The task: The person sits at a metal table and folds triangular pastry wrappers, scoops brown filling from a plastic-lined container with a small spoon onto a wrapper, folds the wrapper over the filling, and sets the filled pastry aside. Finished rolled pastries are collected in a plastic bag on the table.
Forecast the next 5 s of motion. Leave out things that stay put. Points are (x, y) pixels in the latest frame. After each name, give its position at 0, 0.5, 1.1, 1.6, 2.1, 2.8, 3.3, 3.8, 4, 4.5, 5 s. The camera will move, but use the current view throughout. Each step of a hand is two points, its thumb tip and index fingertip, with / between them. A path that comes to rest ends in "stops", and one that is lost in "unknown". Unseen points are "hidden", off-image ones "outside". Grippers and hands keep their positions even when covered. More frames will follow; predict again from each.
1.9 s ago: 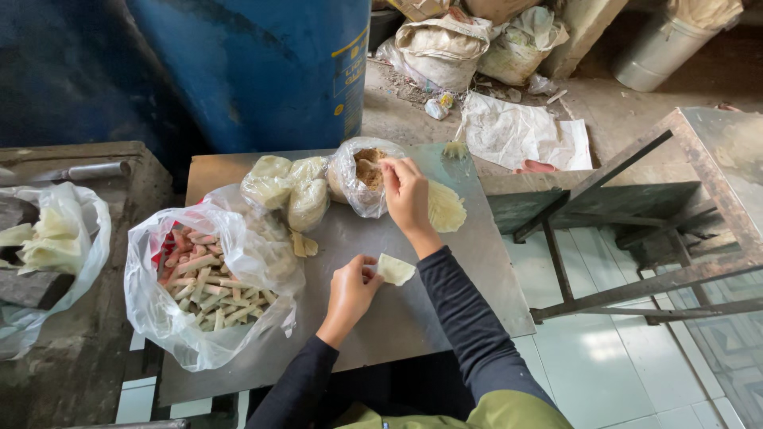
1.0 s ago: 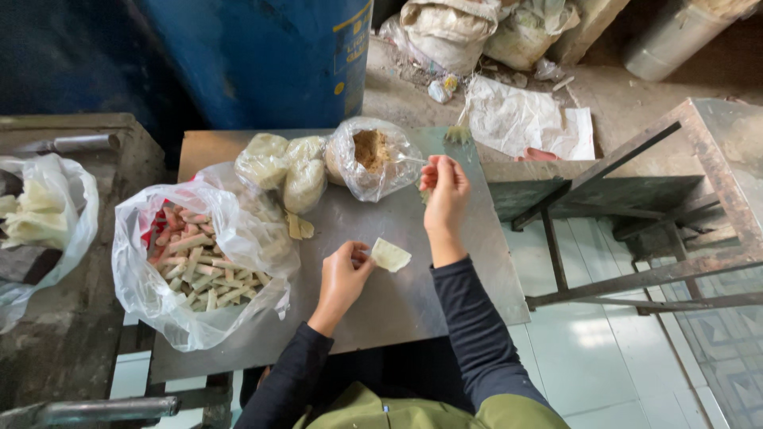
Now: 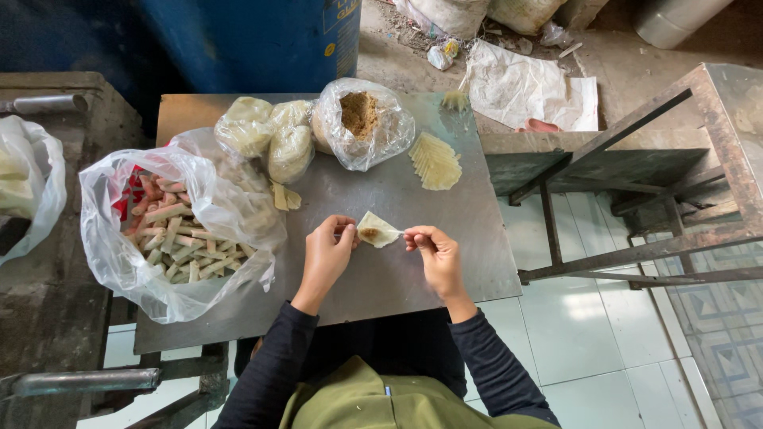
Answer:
small clear plastic spoon: (389, 234) (397, 239) (365, 131) hidden hidden hidden hidden hidden hidden hidden hidden
left hand: (351, 225)/(353, 223) (354, 233)/(354, 224) (367, 233)/(362, 226) (368, 237)/(365, 233) (368, 247)/(369, 238) (369, 238)/(363, 234) (367, 240)/(366, 238) (366, 236)/(364, 236) (369, 231)/(363, 231) (368, 234)/(370, 232) (362, 236)/(369, 232)
right hand: (416, 234)/(408, 232) (422, 248)/(416, 245) (380, 138)/(378, 117) (396, 242)/(402, 236) (383, 241)/(380, 229) (375, 235)/(378, 225) (379, 238)/(382, 233) (378, 235)/(383, 229) (380, 234)/(382, 229) (382, 230)/(382, 224) (485, 134)/(461, 121)

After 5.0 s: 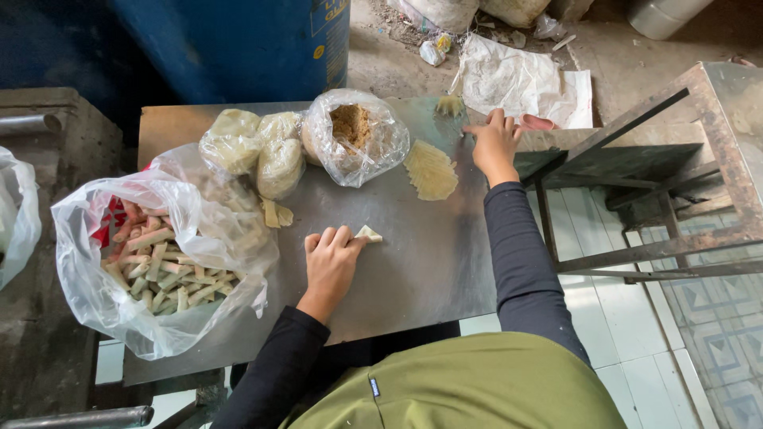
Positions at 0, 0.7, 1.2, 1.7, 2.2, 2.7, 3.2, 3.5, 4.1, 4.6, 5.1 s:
pale triangular pastry wrapper: (368, 235) (368, 234) (367, 233) (365, 226) (367, 221) (140, 224) hidden hidden hidden hidden hidden
pale triangular pastry wrapper: hidden hidden hidden hidden hidden hidden hidden hidden (435, 178) (466, 162) (368, 212)
left hand: (357, 247)/(364, 242) (355, 249)/(366, 239) (362, 244)/(364, 241) (356, 217)/(344, 210) (366, 224)/(358, 216) (151, 230)/(129, 243) (375, 209)/(379, 203) (421, 182)/(426, 180) (425, 172)/(432, 170) (425, 183)/(435, 175) (357, 211)/(363, 221)
right hand: (483, 138)/(458, 125) (401, 233)/(370, 227) (375, 247)/(376, 237) (372, 217)/(382, 210) (418, 187)/(428, 180) (428, 184)/(432, 177) (427, 196)/(428, 184) (430, 200)/(434, 183) (429, 192)/(435, 180) (470, 153)/(472, 151) (374, 232)/(370, 226)

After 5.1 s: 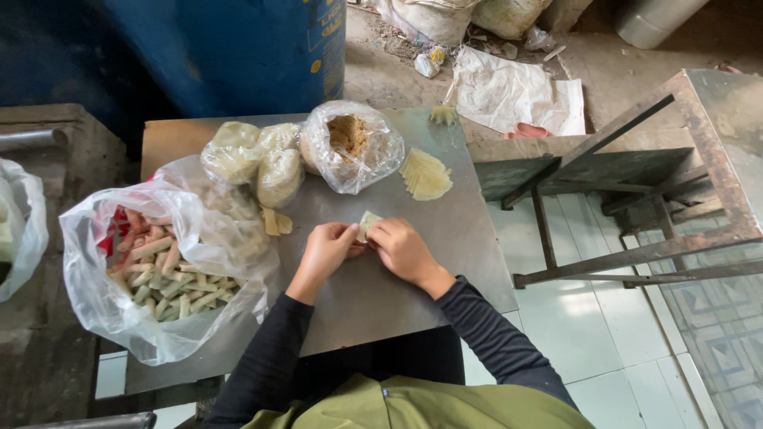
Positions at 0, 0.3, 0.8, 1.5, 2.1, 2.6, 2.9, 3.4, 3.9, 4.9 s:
small clear plastic spoon: hidden hidden (352, 136) (364, 144) (384, 162) (388, 230) (385, 234) (396, 234) (378, 151) (352, 143)
left hand: (358, 223)/(363, 232) (361, 235)/(356, 234) (359, 233)/(356, 235) (356, 223)/(354, 233) (354, 235)/(352, 228) (355, 233)/(347, 226) (358, 231)/(349, 226) (352, 225)/(353, 224) (363, 235)/(358, 226) (367, 235)/(362, 230)
right hand: (375, 243)/(371, 237) (375, 197)/(386, 180) (365, 134)/(362, 131) (376, 138)/(369, 139) (425, 163)/(417, 161) (415, 224)/(408, 223) (407, 234)/(400, 232) (424, 239)/(415, 238) (410, 167)/(400, 156) (383, 233)/(387, 226)

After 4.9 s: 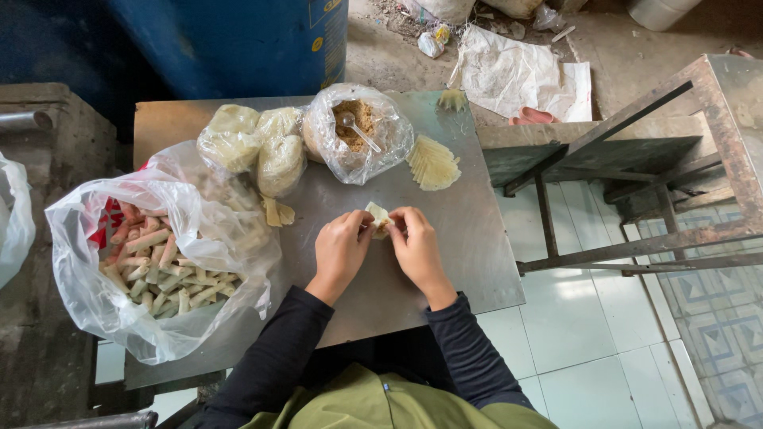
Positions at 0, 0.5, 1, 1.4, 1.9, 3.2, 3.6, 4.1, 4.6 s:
pale triangular pastry wrapper: (378, 218) (375, 214) (374, 217) (374, 212) (373, 211) (373, 199) (373, 197) (164, 227) hidden
left hand: (373, 226)/(369, 221) (370, 235)/(372, 231) (373, 220)/(368, 215) (370, 232)/(369, 228) (369, 213)/(368, 211) (364, 179)/(346, 171) (377, 206)/(368, 192) (170, 251)/(151, 258) (127, 251)/(86, 249)
right hand: (390, 224)/(393, 217) (384, 237)/(378, 224) (381, 222)/(380, 211) (383, 226)/(387, 218) (380, 209)/(383, 204) (380, 183)/(388, 177) (417, 160)/(420, 155) (446, 175)/(437, 170) (463, 185)/(456, 177)

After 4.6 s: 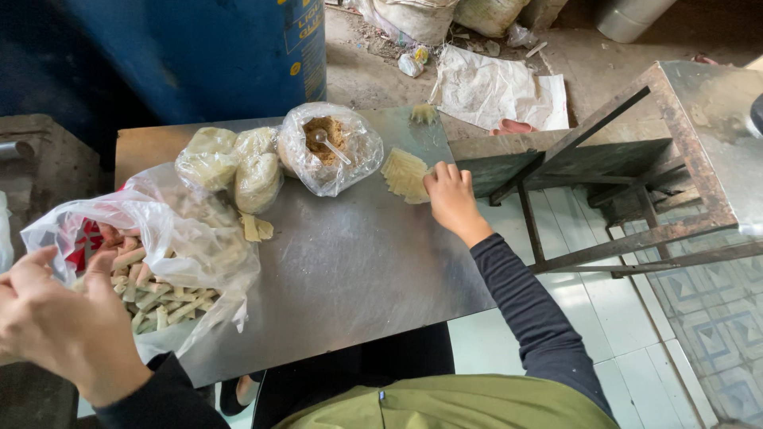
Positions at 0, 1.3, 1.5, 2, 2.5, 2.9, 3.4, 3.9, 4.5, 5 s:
small clear plastic spoon: (330, 145) (320, 136) (336, 142) (360, 152) (377, 236) (367, 246) (383, 246) (330, 148) stops
left hand: (104, 270)/(63, 270) (349, 236)/(340, 231) (346, 234)/(341, 228) (341, 239)/(336, 233) (339, 240)/(337, 234) (341, 238)/(337, 235) (335, 239)/(339, 233) (350, 242)/(346, 240) (351, 253)/(350, 247) (346, 248)/(348, 245)
right hand: (438, 193)/(431, 186) (329, 148)/(323, 139) (343, 136)/(338, 138) (404, 151)/(390, 153) (404, 229)/(393, 231) (392, 254)/(382, 249) (410, 256)/(400, 251) (337, 174)/(334, 143) (378, 240)/(382, 237) (358, 256)/(356, 241)

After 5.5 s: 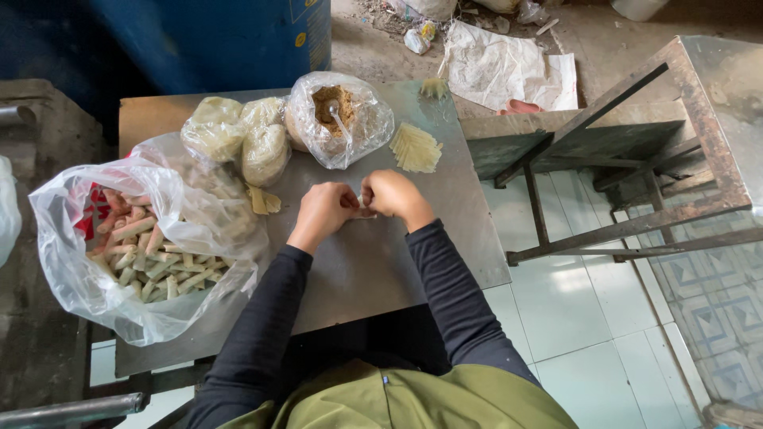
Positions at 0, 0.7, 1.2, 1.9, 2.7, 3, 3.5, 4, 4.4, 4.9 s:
small clear plastic spoon: (340, 122) (340, 122) (340, 122) (340, 122) (340, 122) (340, 122) (340, 122) (338, 102) stops
pale triangular pastry wrapper: (364, 211) (361, 202) (362, 201) (361, 185) (70, 219) hidden hidden hidden hidden hidden
pale triangular pastry wrapper: hidden hidden hidden hidden hidden (430, 146) (361, 209) (370, 210) stops
left hand: (366, 211)/(353, 205) (359, 208)/(351, 205) (357, 206)/(351, 205) (356, 171)/(342, 163) (88, 257)/(78, 252) (102, 217)/(71, 220) (346, 217)/(332, 210) (357, 216)/(349, 209) (357, 217)/(347, 205) (349, 214)/(342, 203)
right hand: (372, 209)/(372, 203) (365, 202)/(370, 199) (369, 204)/(374, 200) (365, 173)/(373, 166) (412, 166)/(414, 164) (440, 137)/(443, 138) (361, 177)/(370, 165) (350, 108)/(342, 98) (341, 101)/(339, 98) (354, 91)/(348, 93)

